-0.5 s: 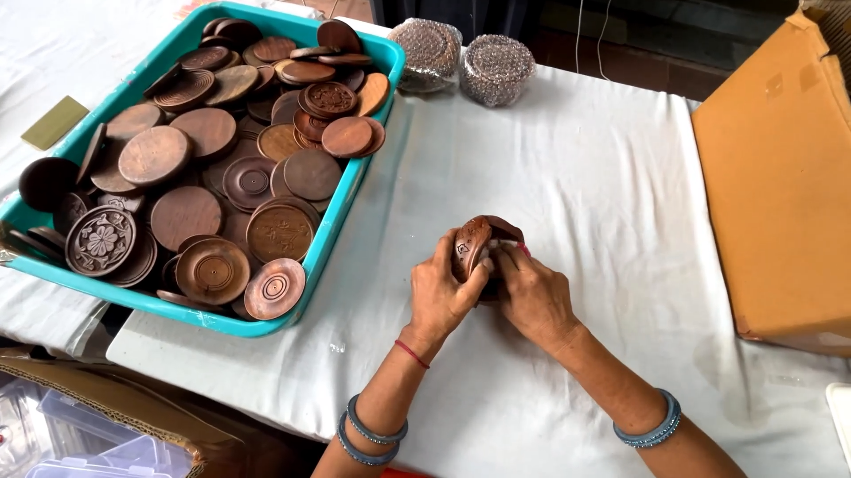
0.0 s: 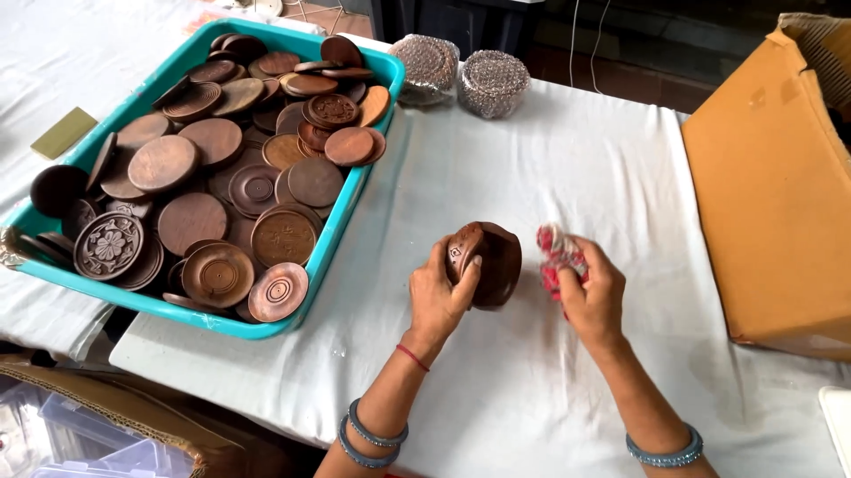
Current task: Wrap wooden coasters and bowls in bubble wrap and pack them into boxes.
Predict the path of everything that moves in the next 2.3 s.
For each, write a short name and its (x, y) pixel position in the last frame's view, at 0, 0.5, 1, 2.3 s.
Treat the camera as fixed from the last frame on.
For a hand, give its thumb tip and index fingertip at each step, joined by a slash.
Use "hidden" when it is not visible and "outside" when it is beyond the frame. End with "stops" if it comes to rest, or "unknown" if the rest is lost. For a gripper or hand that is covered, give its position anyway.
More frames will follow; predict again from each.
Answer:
red and white cloth: (560, 262) (507, 232) (473, 238) (477, 250)
right hand: (558, 269)/(552, 245) (507, 251)/(513, 226) (486, 245)/(487, 221) (495, 275)/(484, 242)

